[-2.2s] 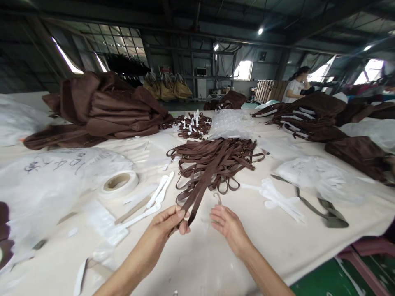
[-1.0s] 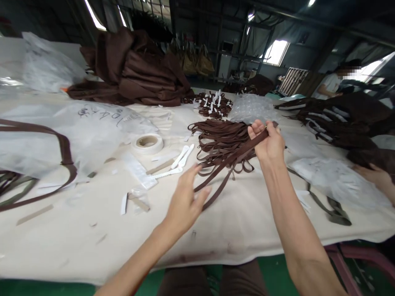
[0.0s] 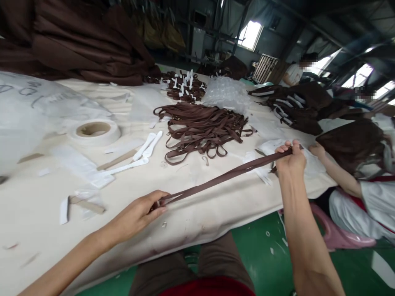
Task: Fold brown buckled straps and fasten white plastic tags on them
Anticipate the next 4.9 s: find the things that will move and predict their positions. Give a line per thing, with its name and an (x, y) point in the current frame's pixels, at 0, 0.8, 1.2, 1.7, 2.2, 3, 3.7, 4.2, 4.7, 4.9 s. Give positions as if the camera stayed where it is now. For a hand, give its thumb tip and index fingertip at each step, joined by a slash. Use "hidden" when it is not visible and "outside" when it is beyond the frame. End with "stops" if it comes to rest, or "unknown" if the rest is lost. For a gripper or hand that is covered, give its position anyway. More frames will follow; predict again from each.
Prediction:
brown buckled strap: (225, 177) (222, 177) (226, 174) (245, 163) (237, 189) (191, 201) (208, 191) (205, 188) (201, 198) (201, 196)
left hand: (166, 208)/(171, 199) (157, 211)/(167, 201) (240, 152)/(246, 147) (215, 182)/(213, 194) (179, 209)/(174, 219) (175, 207)/(168, 212) (164, 208)/(164, 187) (160, 199)/(167, 188) (164, 189)/(171, 184) (166, 186)/(172, 183)
right hand: (294, 144)/(296, 143) (296, 138)/(297, 136) (283, 94)/(285, 98) (318, 112)/(327, 105) (294, 150)/(292, 146) (197, 207)/(192, 194) (177, 202)/(176, 207) (169, 195)/(167, 186) (204, 189)/(189, 194) (207, 190)/(191, 205)

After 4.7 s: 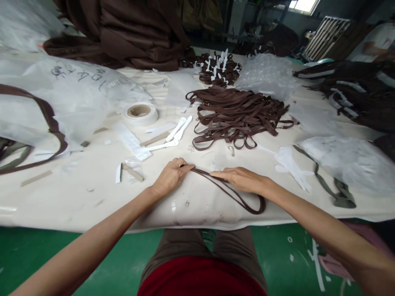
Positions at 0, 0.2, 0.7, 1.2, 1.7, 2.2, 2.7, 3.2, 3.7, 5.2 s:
brown buckled strap: (222, 186) (223, 184) (206, 185) (200, 182) (199, 179) (205, 178) (208, 174) (202, 167) (207, 172) (201, 168)
white plastic tag: hidden hidden hidden hidden hidden hidden hidden hidden (283, 157) (274, 167)
left hand: (189, 170)/(195, 167) (191, 168)/(196, 166) (192, 170)/(195, 172) (191, 173)/(196, 175) (192, 178)/(194, 174) (197, 183)/(199, 177) (196, 182)/(197, 179) (194, 177)/(194, 173) (198, 179)/(198, 177) (197, 178)/(198, 175)
right hand: (226, 178)/(211, 180) (229, 180)/(212, 191) (216, 184)/(220, 185) (215, 181)/(212, 184) (212, 177)/(211, 180) (214, 178)/(211, 180) (225, 151)/(225, 154) (291, 159)/(286, 160) (281, 171)/(278, 168) (271, 168)/(272, 171)

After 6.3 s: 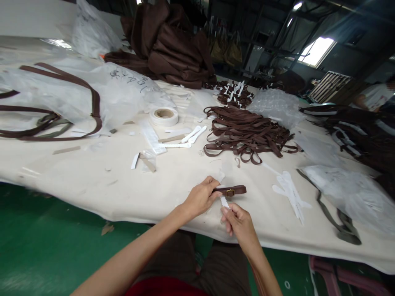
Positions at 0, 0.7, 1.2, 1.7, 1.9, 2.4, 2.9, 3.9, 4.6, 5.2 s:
brown buckled strap: (229, 192) (230, 194) (226, 193) (220, 197) (219, 197) (223, 199) (225, 196) (261, 106) hidden hidden
white plastic tag: (224, 200) (223, 198) (221, 195) (221, 199) (222, 197) (222, 195) (222, 184) (260, 96) hidden hidden
left hand: (219, 192)/(220, 192) (216, 196)/(222, 190) (216, 196)/(220, 192) (214, 196)/(216, 192) (215, 197)/(215, 192) (215, 199)/(218, 193) (220, 195)/(220, 198) (203, 179)/(207, 179) (214, 189)/(214, 193) unknown
right hand: (223, 206)/(223, 217) (224, 198)/(228, 204) (224, 194)/(227, 195) (223, 191)/(222, 195) (223, 184)/(221, 188) (219, 183)/(221, 185) (221, 174)/(221, 176) (272, 88)/(270, 95) (262, 146)/(263, 146) (256, 121)/(260, 127)

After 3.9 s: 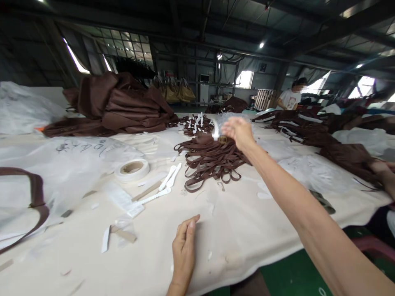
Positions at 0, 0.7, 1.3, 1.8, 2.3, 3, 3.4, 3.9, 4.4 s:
brown buckled strap: hidden hidden (221, 163) (208, 214) (222, 247) (222, 215) (241, 112) (219, 161) (232, 131)
left hand: (195, 223)/(200, 220) (209, 228)/(212, 231) unknown
right hand: (222, 125)/(223, 129) (236, 164)/(237, 164) (224, 145)/(228, 149) (201, 241)/(200, 249) (228, 288)/(221, 287) (239, 190)/(235, 189) (256, 119)/(249, 112) (230, 116)/(227, 115) (238, 71)/(242, 81)

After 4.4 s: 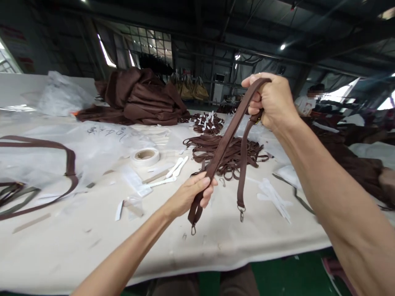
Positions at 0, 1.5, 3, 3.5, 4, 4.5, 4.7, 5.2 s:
brown buckled strap: (235, 127) (218, 197) (207, 212) (207, 216) (213, 218) (189, 223) stops
left hand: (212, 180)/(215, 184) (174, 207)/(172, 213) (177, 219)/(177, 216) (178, 213)/(177, 216) (180, 213)/(178, 216) (183, 214)/(183, 216) (182, 215)/(183, 217) (189, 230)/(188, 216)
right hand: (246, 74)/(249, 83) (261, 201)/(262, 194) (223, 215)/(224, 219) (226, 223)/(214, 226) (223, 223)/(224, 226) (204, 221)/(205, 224) (203, 219)/(204, 223) (200, 219)/(202, 224)

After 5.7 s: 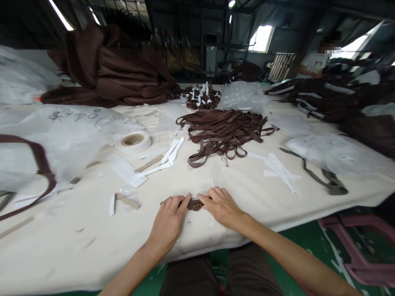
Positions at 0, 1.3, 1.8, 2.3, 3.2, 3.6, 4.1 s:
brown buckled strap: (195, 205) (194, 200) (187, 187) (216, 201) (218, 198) stops
white plastic tag: hidden (289, 143) (253, 175) (217, 209) (216, 214) (214, 205) (213, 204)
left hand: (183, 207)/(192, 195) (189, 209)/(186, 204) (187, 196)/(188, 202) (209, 211)/(209, 210) (209, 207)/(211, 207) (207, 208)/(209, 201) (207, 209)/(209, 203)
right hand: (205, 205)/(200, 199) (287, 142)/(293, 148) (249, 167)/(250, 166) (211, 196)/(215, 195) (217, 222)/(220, 231) (216, 210)/(219, 212) (212, 204)/(218, 205)

